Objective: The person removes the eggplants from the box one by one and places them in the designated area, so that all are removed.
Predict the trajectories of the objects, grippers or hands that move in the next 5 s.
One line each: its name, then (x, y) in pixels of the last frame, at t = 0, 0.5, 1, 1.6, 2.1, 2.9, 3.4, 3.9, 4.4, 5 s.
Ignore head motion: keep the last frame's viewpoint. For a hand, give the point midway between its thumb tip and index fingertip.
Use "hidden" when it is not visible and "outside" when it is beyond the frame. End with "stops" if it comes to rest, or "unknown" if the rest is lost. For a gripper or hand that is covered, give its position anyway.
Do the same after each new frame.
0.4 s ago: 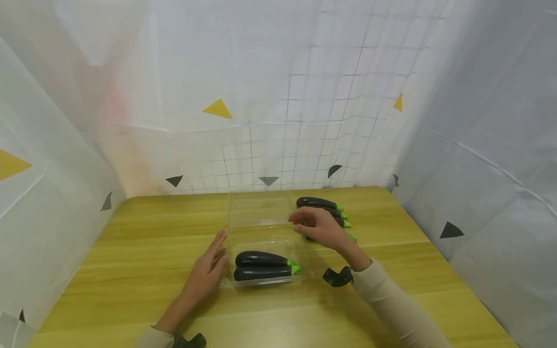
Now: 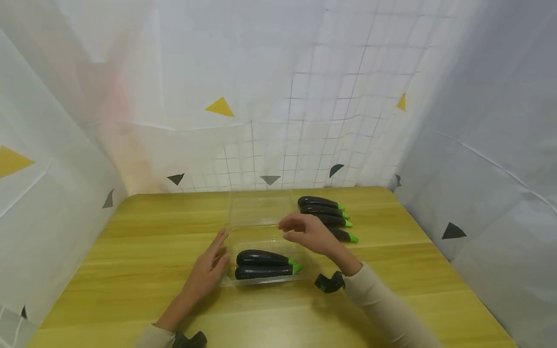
dark purple eggplant with green stem: (265, 258) (265, 258) (265, 258) (265, 258) (265, 257) (265, 250) (269, 243) (274, 238) (282, 233) (296, 232)
right hand: (287, 231) (279, 240) (276, 246) (273, 253) (273, 255) (274, 249) (278, 242) (283, 237) (292, 233) (305, 232)

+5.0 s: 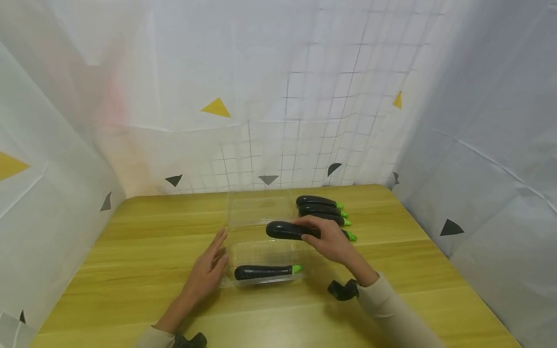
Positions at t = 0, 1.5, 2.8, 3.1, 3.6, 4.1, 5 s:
dark purple eggplant with green stem: (294, 231) (324, 231) (332, 240) (333, 242) stops
right hand: (303, 230) (333, 232) (342, 239) (342, 242) (342, 242) (341, 240) (323, 234)

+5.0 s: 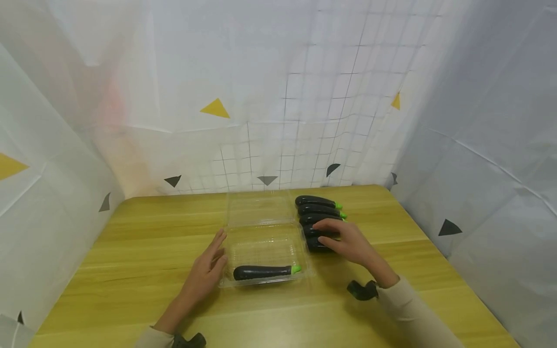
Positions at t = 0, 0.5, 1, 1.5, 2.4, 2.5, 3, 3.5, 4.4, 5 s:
dark purple eggplant with green stem: (263, 273) (263, 273) (263, 273) (263, 273) (263, 273) (263, 273) (263, 272) (263, 271) (262, 263) (267, 255)
right hand: (322, 234) (306, 235) (295, 240) (284, 249) (274, 266) (274, 267) (273, 269) (271, 268) (271, 260) (277, 253)

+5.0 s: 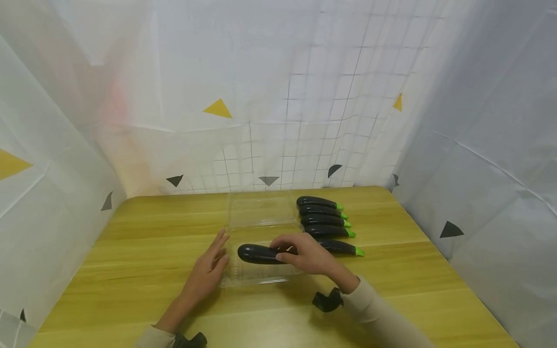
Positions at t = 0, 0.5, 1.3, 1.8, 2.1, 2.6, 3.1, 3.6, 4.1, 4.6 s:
dark purple eggplant with green stem: (268, 255) (283, 248) (305, 244) (316, 244) (321, 245) (331, 247) (335, 250) (338, 256) stops
right hand: (279, 253) (293, 247) (315, 243) (326, 243) (331, 243) (341, 246) (347, 249) (348, 254) stops

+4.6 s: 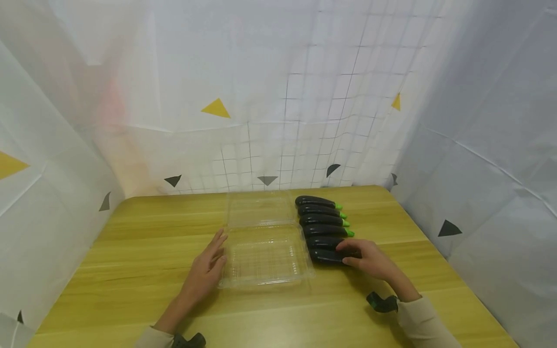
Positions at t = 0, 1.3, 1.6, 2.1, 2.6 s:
right hand: (345, 255) (344, 258) (344, 259) (342, 259) (334, 244)

